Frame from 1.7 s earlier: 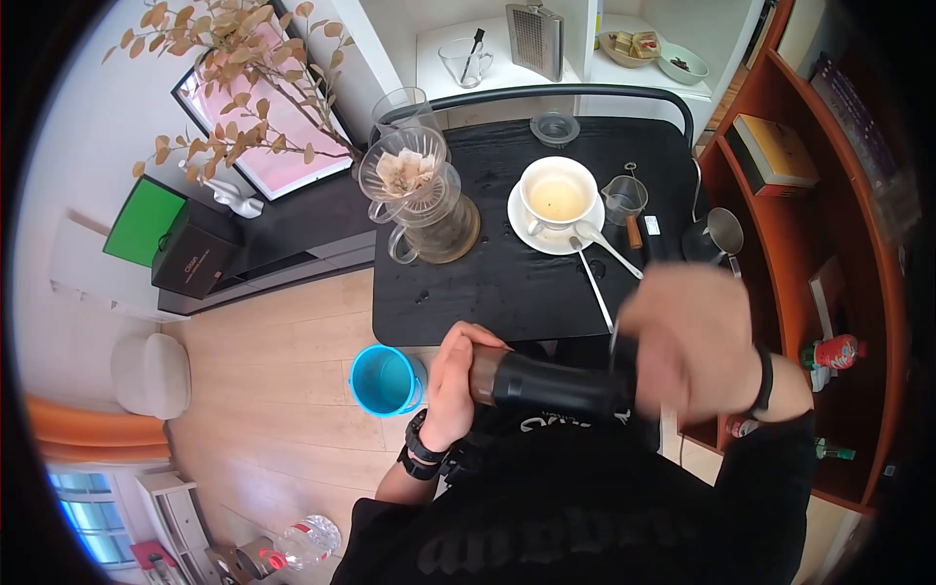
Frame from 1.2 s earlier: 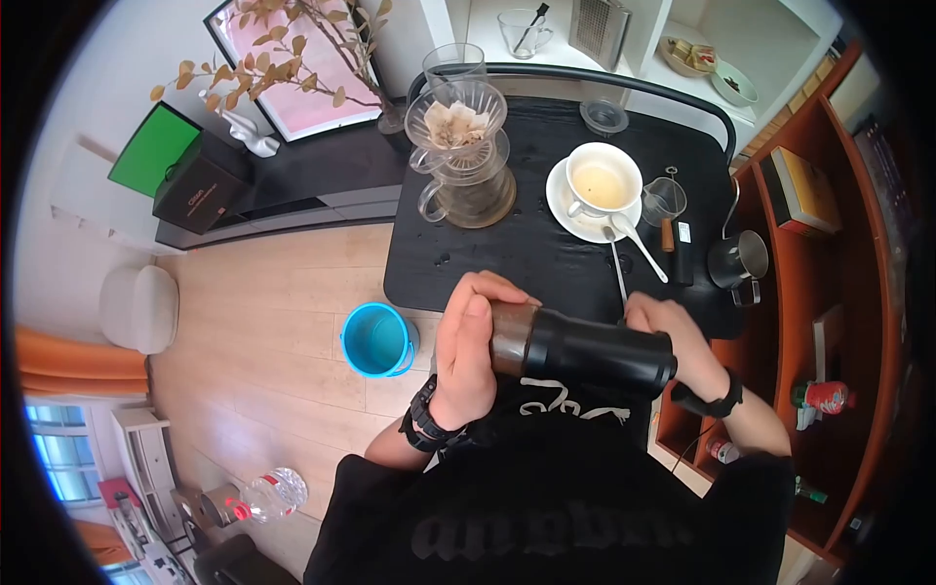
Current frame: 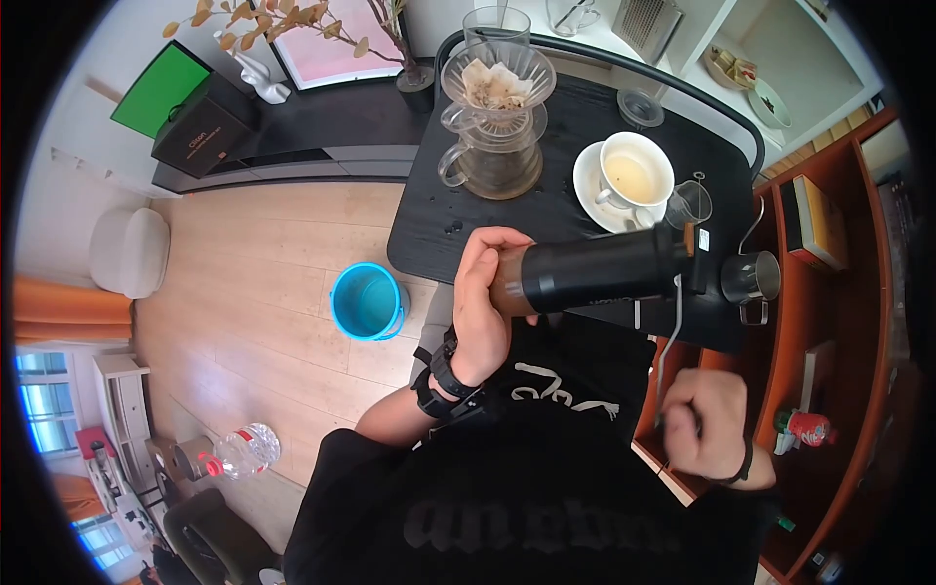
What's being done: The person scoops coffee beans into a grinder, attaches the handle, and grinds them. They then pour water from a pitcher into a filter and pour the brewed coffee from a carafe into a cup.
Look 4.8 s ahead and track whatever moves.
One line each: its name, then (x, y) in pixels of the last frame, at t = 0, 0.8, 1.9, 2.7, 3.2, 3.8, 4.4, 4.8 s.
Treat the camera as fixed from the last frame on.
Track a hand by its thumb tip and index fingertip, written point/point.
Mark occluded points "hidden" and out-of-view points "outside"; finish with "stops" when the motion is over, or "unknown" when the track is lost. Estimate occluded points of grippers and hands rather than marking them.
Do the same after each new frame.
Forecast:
black manual coffee grinder: (592, 272) (610, 346) (587, 382) (598, 384) (575, 374) (536, 333) (555, 293) (541, 340)
left hand: (491, 247)/(528, 244) (537, 285)/(558, 298) (514, 288)/(544, 308) (520, 284)/(541, 306) (512, 281)/(536, 301) (460, 253)/(495, 269) (462, 249)/(491, 261) (458, 249)/(496, 270)
right hand: (668, 406)/(675, 406) (692, 413)/(697, 400) (698, 332)/(709, 334) (712, 313)/(725, 311) (696, 316)/(706, 319) (634, 336)/(646, 337) (604, 430)/(620, 421) (651, 358)/(659, 356)

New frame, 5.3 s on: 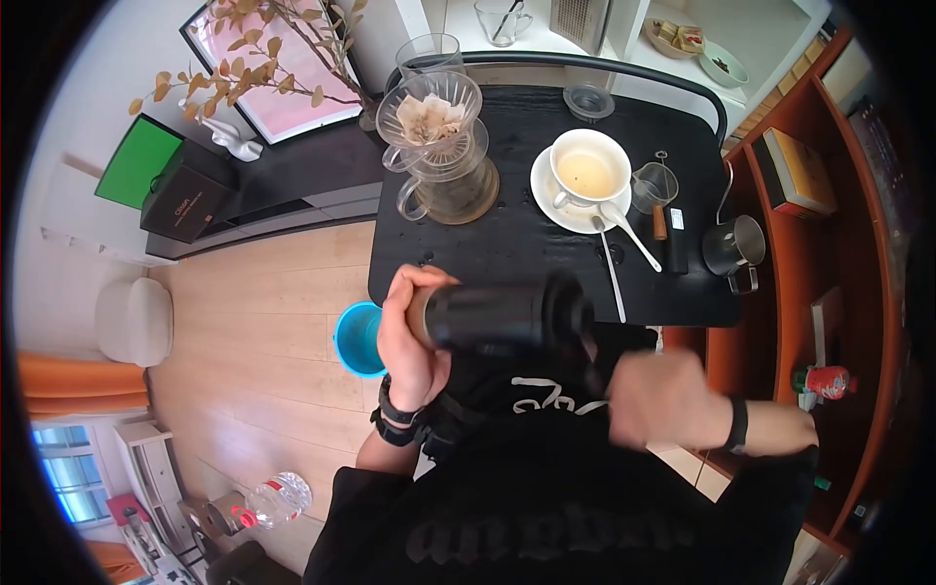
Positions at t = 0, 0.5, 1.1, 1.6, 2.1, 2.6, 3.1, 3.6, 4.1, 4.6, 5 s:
black manual coffee grinder: (500, 317) (555, 344) (514, 308) (502, 312) (525, 306) (525, 300) (527, 302) (529, 306) (534, 314) (497, 305) (503, 358)
left hand: (419, 283)/(453, 289) (488, 299)/(513, 317) (434, 279)/(470, 291) (429, 277)/(468, 285) (439, 272)/(474, 282) (448, 280)/(484, 287) (446, 283)/(481, 289) (439, 279)/(475, 285) (444, 286)/(479, 289) (418, 288)/(453, 292) (429, 301)/(464, 310)
right hand: (619, 395)/(635, 396) (657, 243)/(669, 245) (633, 346)/(644, 342) (620, 373)/(644, 377) (599, 425)/(621, 419) (601, 418)/(623, 404) (600, 432)/(621, 428) (586, 442)/(608, 438) (589, 449)/(610, 440) (588, 411)/(611, 406) (624, 321)/(640, 324)

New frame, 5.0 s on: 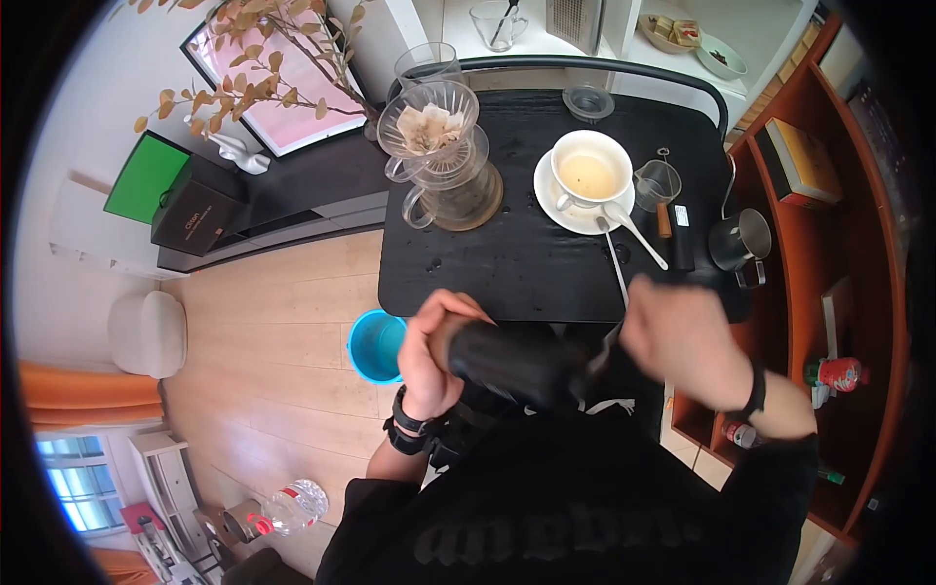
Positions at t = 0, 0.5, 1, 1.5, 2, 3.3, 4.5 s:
black manual coffee grinder: (509, 361) (495, 358) (551, 355) (481, 380) (479, 338) (492, 329) (549, 330)
left hand: (436, 308)/(470, 315) (425, 303)/(465, 310) (469, 311)/(495, 318) (411, 303)/(447, 316) (409, 291)/(454, 297) (391, 299)/(436, 299) (467, 292)/(488, 298)
right hand: (628, 320)/(644, 323) (624, 333)/(640, 332) (654, 361)/(663, 358) (634, 325)/(645, 327) (598, 382)/(615, 383) (611, 371)/(621, 373) (640, 416)/(644, 400)

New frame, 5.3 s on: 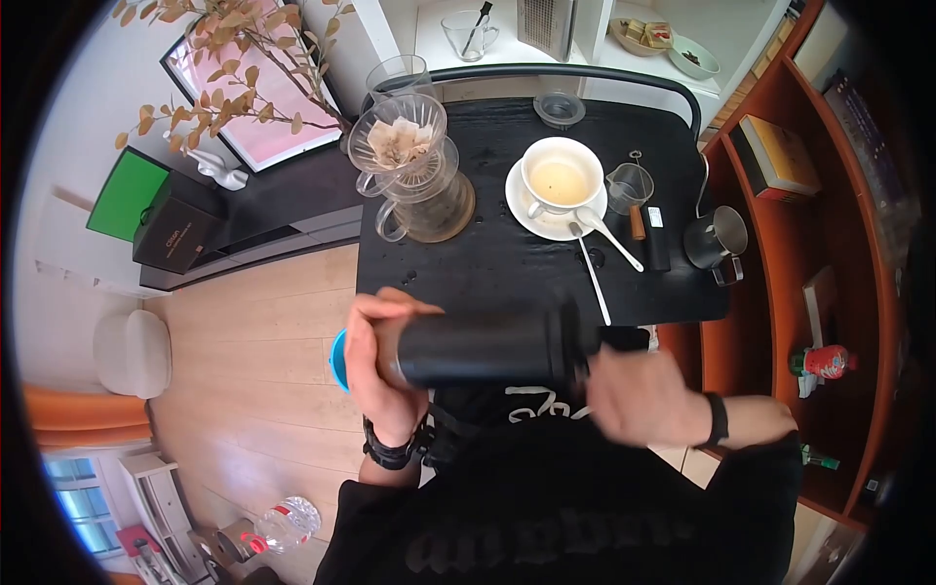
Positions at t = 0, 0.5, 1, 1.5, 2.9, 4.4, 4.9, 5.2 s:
black manual coffee grinder: (483, 348) (481, 313) (517, 345) (525, 348) (530, 329) (522, 312) (521, 306) (581, 347)
left hand: (365, 321)/(419, 319) (382, 307)/(421, 307) (420, 312)/(449, 318) (429, 317)/(455, 321) (441, 311)/(469, 311) (476, 306)/(502, 312) (492, 303)/(530, 313) (520, 319)/(558, 318)
right hand: (600, 372)/(616, 376) (584, 426)/(606, 421) (607, 443)/(629, 437) (628, 416)/(643, 411) (646, 409)/(664, 407) (687, 441)/(651, 390) (615, 372)/(594, 303) (544, 386)/(561, 302)

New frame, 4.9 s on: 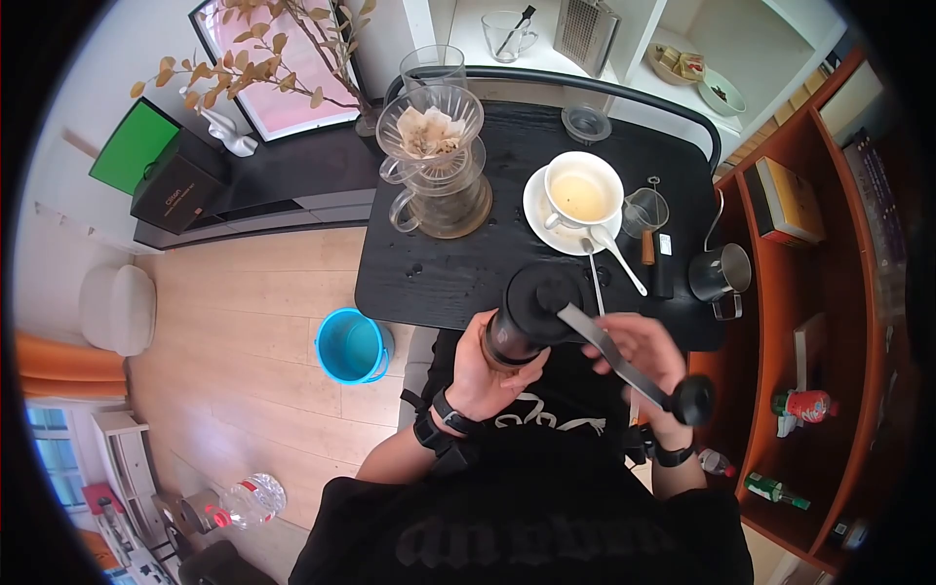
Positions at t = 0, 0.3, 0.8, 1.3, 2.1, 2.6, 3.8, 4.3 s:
black manual coffee grinder: (529, 316) (587, 365) (702, 213) (665, 119) stops
left hand: (500, 309)/(538, 324) (525, 328)/(563, 332) (496, 346)/(511, 353) (430, 361)/(444, 366) (437, 354)/(449, 362) (459, 361)/(451, 359) (473, 163)/(433, 79) (464, 151)/(441, 86)
right hand: (619, 393)/(606, 323) (547, 399)/(575, 318) (694, 201)/(704, 176) (657, 104)/(667, 104) (670, 154)/(684, 140) (720, 280)/(717, 267) (699, 296)/(696, 290) (689, 296)/(686, 288)

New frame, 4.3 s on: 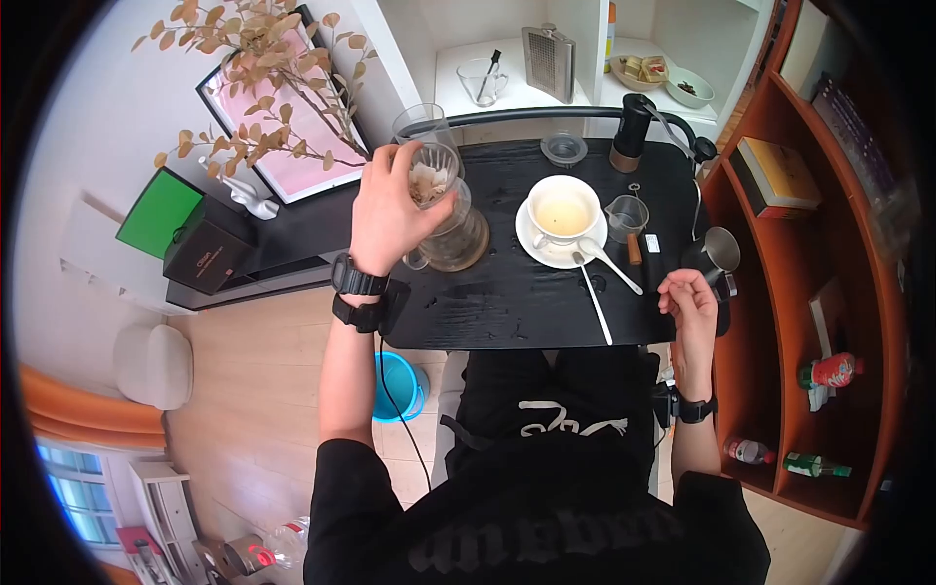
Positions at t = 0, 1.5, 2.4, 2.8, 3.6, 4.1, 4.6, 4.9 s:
clear coffee dripper with paper filter: (426, 181) (433, 179) (434, 177) (433, 176) (432, 179) (428, 179) (426, 183) (417, 154)
small glass cup with wooden handle: (626, 219) (623, 220) (627, 198) (622, 194) (609, 192) (623, 213) stops
left hand: (448, 194)/(420, 144) (441, 197)/(412, 143) (440, 198)/(412, 146) (440, 197)/(412, 146) (440, 195)/(413, 145) (443, 198)/(416, 145) (455, 200)/(410, 141) (441, 172)/(399, 105)
right hand: (674, 283)/(669, 277) (625, 247)/(625, 260) (645, 231)/(632, 234) (636, 232)/(628, 233) (629, 234)/(633, 226) (644, 237)/(640, 246) (654, 256)/(655, 254) (667, 275)/(663, 264)

